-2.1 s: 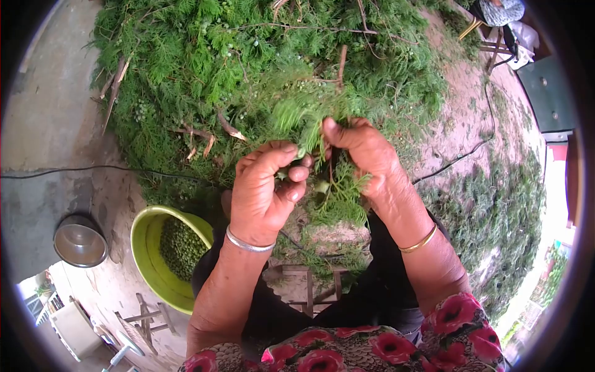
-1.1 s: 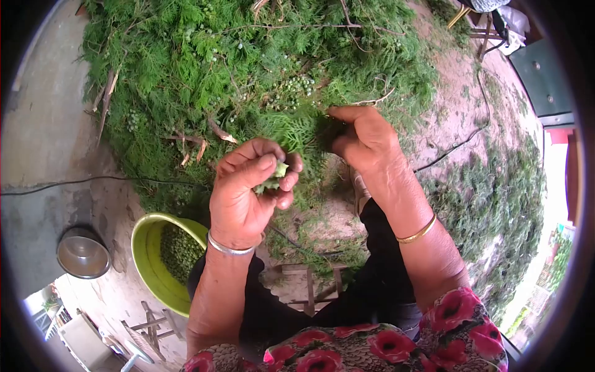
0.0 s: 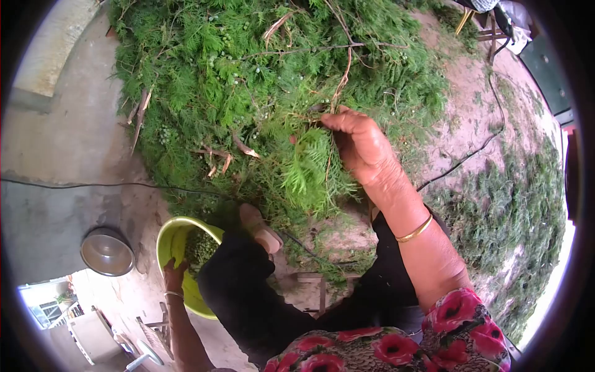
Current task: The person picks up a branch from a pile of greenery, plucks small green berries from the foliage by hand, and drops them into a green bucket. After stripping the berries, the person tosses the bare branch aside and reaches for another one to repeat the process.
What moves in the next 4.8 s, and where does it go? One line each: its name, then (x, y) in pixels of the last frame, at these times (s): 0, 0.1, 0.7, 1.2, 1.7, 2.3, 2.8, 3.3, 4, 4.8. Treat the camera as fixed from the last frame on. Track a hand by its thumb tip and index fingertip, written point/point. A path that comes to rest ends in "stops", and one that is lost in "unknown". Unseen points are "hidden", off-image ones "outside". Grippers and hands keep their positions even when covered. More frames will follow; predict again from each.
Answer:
leafy cypress branch with long brown stem: (314, 153) (308, 156) (259, 175) hidden hidden hidden hidden hidden hidden hidden
forked cypress branch with broad fronds: hidden hidden hidden hidden hidden hidden hidden hidden (294, 172) (298, 154)
left hand: (179, 259)/(176, 259) (176, 259)/(170, 259) (247, 165)/(243, 157) (482, 171)/(475, 145) (282, 197)/(287, 202) (271, 169)/(278, 177) (299, 167)/(303, 174) (342, 163)/(338, 164) (294, 175)/(283, 162) (286, 154)/(285, 149)
right hand: (328, 115)/(314, 113) (321, 121)/(316, 116) (339, 121)/(340, 126) (392, 111)/(388, 112) (357, 124)/(351, 128) (318, 145)/(321, 152) (332, 125)/(334, 130) (327, 134)/(325, 134) (330, 140)/(330, 141) (321, 140)/(323, 137)

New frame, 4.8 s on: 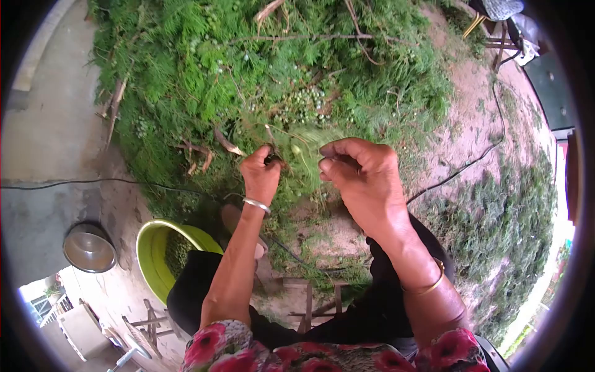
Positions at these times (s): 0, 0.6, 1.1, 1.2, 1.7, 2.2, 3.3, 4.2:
forked cypress branch with broad fronds: (290, 163) (269, 191) (203, 190) (206, 193) (282, 215) (240, 209) hidden hidden
left hand: (276, 162)/(275, 157) (243, 187)/(250, 181) (171, 175)/(176, 147) (174, 177)/(178, 148) (303, 203)/(299, 186) (206, 179)/(222, 184) (400, 153)/(392, 128) (250, 202)/(248, 197)
right hand: (326, 165)/(328, 159) (307, 155)/(312, 153) (331, 122)/(325, 141) (323, 131)/(315, 145) (301, 165)/(300, 160) (365, 117)/(360, 125) (348, 203)/(347, 197) (333, 201)/(330, 191)

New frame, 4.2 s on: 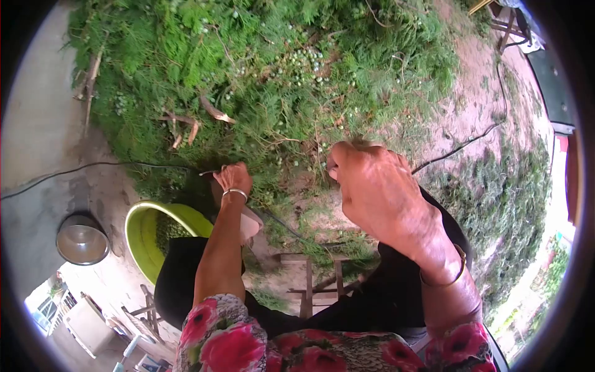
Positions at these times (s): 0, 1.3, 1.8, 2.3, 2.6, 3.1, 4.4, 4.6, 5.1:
cypress sprig with curved orange stem: (244, 179) (275, 168) (235, 143) (256, 131) (254, 127) (255, 137) (261, 164) stops
left hand: (243, 175)/(240, 169) (236, 191)/(240, 164) (229, 167)/(230, 151) (237, 152)/(241, 147) (245, 151)/(251, 146) (229, 153)/(232, 150) (256, 172)/(259, 173) (255, 175)/(257, 173) (262, 174)/(264, 172)
right hand: (351, 179)/(347, 166) (312, 103)/(295, 114) (297, 108)/(291, 113) (270, 157)/(291, 150) (274, 153)/(284, 162) (314, 97)/(323, 82) (282, 127)/(289, 130) (324, 81)/(326, 112) (287, 131)/(291, 130)

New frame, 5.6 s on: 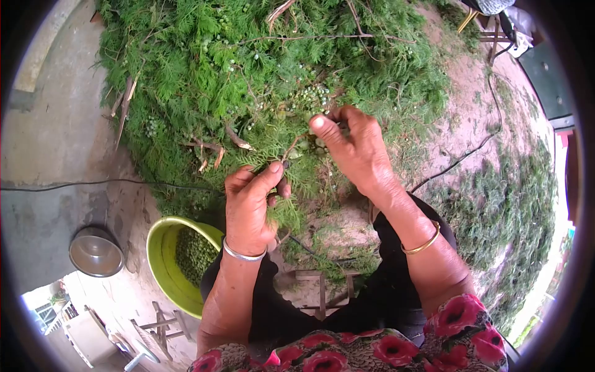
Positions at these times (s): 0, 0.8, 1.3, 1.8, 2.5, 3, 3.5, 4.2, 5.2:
cypress sprig with curved orange stem: (288, 154) (272, 152) (291, 154) (294, 156) (294, 160) (291, 156) (281, 153) (262, 169) (273, 162)
handful of green berries: hidden (380, 111) (369, 116) (356, 122) hidden hidden (339, 128) (368, 135) hidden
left hand: (274, 164)/(277, 168) (255, 173)/(255, 174) (271, 173)/(270, 172) (273, 175)/(272, 173) (276, 176)/(275, 179) (271, 172)/(270, 173) (266, 167)/(266, 171) (255, 168)/(257, 165) (262, 174)/(263, 177)
right hand: (315, 117)/(332, 127) (369, 90)/(369, 99) (325, 103)/(337, 131) (354, 83)/(340, 117) (361, 80)/(362, 112) (325, 121)/(329, 129) (309, 138)/(317, 131) (346, 105)/(342, 102) (302, 122)/(313, 112)

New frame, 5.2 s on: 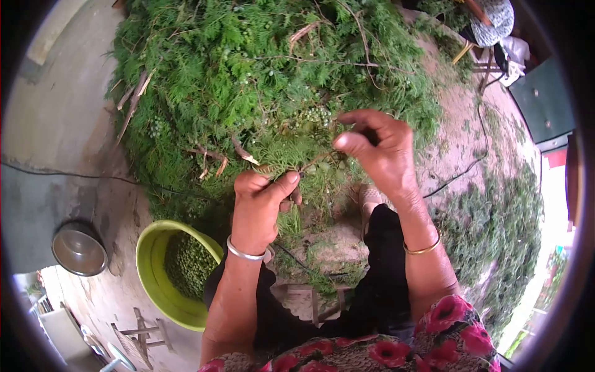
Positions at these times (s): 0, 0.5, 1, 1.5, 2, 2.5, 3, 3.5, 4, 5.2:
cypress sprig with curved orange stem: (307, 166) (331, 170) (339, 183) (335, 186) (331, 191) (335, 198) (308, 159) (304, 146) (316, 153) (288, 140)
handful of green berries: hidden hidden hidden hidden hidden hidden (386, 137) hidden hidden (347, 158)
left hand: (296, 175)/(296, 178) (315, 185)/(315, 185) (326, 195)/(326, 191) (322, 197)/(323, 191) (315, 202)/(312, 200) (323, 205)/(320, 203) (291, 173)/(288, 171) (287, 162)/(285, 167) (307, 165)/(304, 164) (276, 159)/(277, 163)
right hand: (339, 133)/(346, 126) (381, 117)/(374, 118) (358, 155)/(354, 150) (354, 156)/(351, 154) (364, 138)/(361, 138) (342, 155)/(344, 167) (379, 114)/(376, 121) (348, 131)/(347, 140) (344, 128)/(344, 137) (338, 138)/(333, 141)

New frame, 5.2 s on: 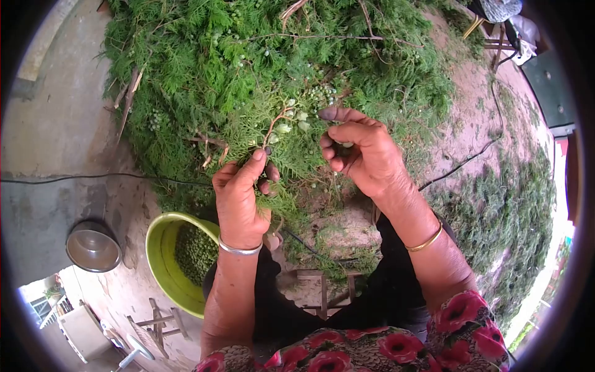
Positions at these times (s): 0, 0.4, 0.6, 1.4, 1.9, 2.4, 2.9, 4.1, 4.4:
cypress sprig with curved orange stem: (273, 128) (292, 142) (272, 133) (294, 153) (276, 135) (296, 142) (294, 146) (284, 137) (275, 135)
handful of green berries: (344, 145) (371, 127) (383, 119) (368, 127) (359, 133) (345, 153) hidden (367, 136) (340, 162)
left hand: (260, 151)/(263, 156) (277, 157)/(278, 161) (257, 157)/(256, 159) (278, 164)/(277, 166) (263, 152)/(264, 160) (283, 157)/(284, 162) (278, 158)/(281, 162) (268, 155)/(272, 163) (267, 152)/(268, 157)
right hand: (333, 123)/(327, 126) (326, 121)/(330, 127) (366, 96)/(366, 100) (337, 139)/(339, 146) (352, 105)/(345, 117) (322, 129)/(323, 134) (322, 142)/(337, 149) (339, 117)/(341, 118) (316, 143)/(315, 143)

